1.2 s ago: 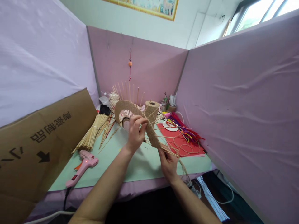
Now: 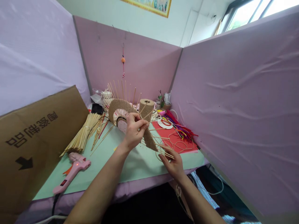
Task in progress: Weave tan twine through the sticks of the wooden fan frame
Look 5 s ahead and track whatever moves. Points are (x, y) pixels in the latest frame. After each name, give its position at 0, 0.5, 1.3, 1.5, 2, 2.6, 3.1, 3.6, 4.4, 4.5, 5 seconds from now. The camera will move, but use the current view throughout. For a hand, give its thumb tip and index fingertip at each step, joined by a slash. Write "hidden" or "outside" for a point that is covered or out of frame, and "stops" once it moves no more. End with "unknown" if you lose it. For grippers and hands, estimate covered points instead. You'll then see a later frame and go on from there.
woven fan frame with wooden sticks: (131, 118) (131, 118) (131, 115) (132, 114) (133, 113) (135, 113) (137, 116) (138, 119) stops
tan twine strand: (162, 151) (168, 159) (160, 152) (160, 151) (160, 152) (160, 151) (160, 151) (160, 152) (161, 153) (161, 153) (171, 158)
left hand: (147, 123)/(148, 125) (148, 124)/(148, 126) (146, 115)/(147, 117) (148, 110)/(148, 112) (150, 112)/(151, 114) (150, 117)/(152, 111) (160, 132)/(164, 132) (161, 137)/(165, 140) (164, 143)/(162, 144) (163, 143)/(162, 143) (163, 141)/(161, 142)
right hand: (160, 154)/(159, 146) (175, 160)/(171, 155) (160, 151)/(157, 143) (160, 147)/(158, 141) (156, 145)/(159, 133) (159, 140)/(158, 138) (159, 142)/(158, 139) (160, 146)/(158, 143) (160, 152)/(160, 146) (161, 153)/(160, 147) (180, 158)/(177, 157)

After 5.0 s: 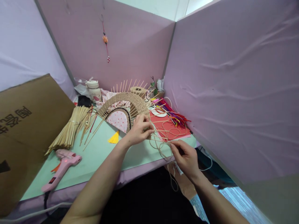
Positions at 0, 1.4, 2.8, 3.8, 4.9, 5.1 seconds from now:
tan twine strand: (163, 146) (169, 148) (168, 150) (165, 147) (161, 148) (165, 150)
left hand: (154, 130)/(153, 131) (138, 135)/(132, 133) (145, 136)/(146, 132) (145, 136)/(146, 134) (151, 142)/(149, 140) (151, 141)/(148, 139)
right hand: (171, 145)/(169, 145) (151, 138)/(148, 134) (152, 144)/(151, 138) (151, 147)/(150, 149) (163, 141)/(163, 142) (174, 146)/(175, 148)

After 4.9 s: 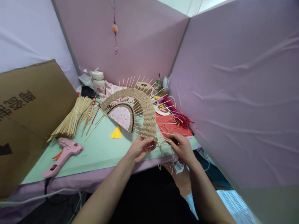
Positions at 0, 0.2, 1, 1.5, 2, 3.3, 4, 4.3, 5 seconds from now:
tan twine strand: (164, 146) (168, 148) (168, 148) (165, 144) (159, 135) (161, 135) (158, 133) stops
left hand: (154, 139)/(152, 136) (154, 138)/(151, 136) (154, 139)/(151, 137) (153, 137)/(152, 136) (152, 136)/(151, 134) (149, 133)/(151, 133) stops
right hand: (166, 139)/(166, 140) (178, 145)/(178, 147) (179, 135)/(179, 136) (168, 128)/(168, 131) (159, 125)/(158, 127) (158, 118)/(158, 119) (156, 117)/(156, 120) (156, 118)/(156, 120) (159, 118)/(160, 121)

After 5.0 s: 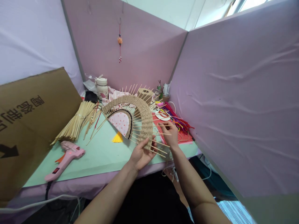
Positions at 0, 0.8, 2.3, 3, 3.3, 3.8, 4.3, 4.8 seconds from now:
tan twine strand: (160, 136) (166, 135) (162, 143) (159, 138) (159, 145) (159, 146) (160, 143) (160, 137)
left hand: (149, 139)/(153, 136) (148, 138)/(151, 137) (149, 139)/(153, 136) (148, 151)/(156, 157) (149, 137)/(152, 134) (150, 123)/(153, 122) (152, 123)/(152, 123) (152, 123)/(152, 124)
right hand: (160, 123)/(161, 126) (172, 120)/(172, 121) (154, 120)/(150, 117) (152, 120)/(152, 120) (153, 122)/(153, 122) (153, 122)/(154, 123) (159, 118)/(159, 120) (168, 110)/(167, 111)

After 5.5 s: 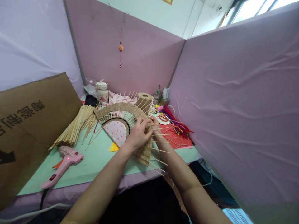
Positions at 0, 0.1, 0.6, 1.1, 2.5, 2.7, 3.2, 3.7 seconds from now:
tan twine strand: (156, 149) (156, 149) (155, 148) (156, 143) (157, 144) (154, 146) (157, 144) (158, 140)
left hand: (151, 129)/(152, 123) (149, 127)/(153, 124) (146, 121)/(149, 120) (146, 120)/(149, 120) (149, 121)/(151, 118) stops
right hand: (149, 115)/(148, 118) (149, 116)/(148, 118) (149, 116)/(149, 118) (152, 115)/(153, 118) (149, 117)/(149, 117) (145, 117)/(145, 117) (156, 113)/(157, 115) (156, 105)/(156, 107)

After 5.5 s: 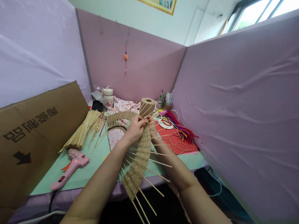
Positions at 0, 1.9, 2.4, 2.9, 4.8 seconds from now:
tan twine strand: (153, 138) hidden (153, 140) (161, 150) (154, 142)
left hand: (142, 124)/(149, 125) (148, 130)/(151, 129) (142, 126)/(146, 121) (142, 126)/(146, 124) (141, 115)/(142, 117)

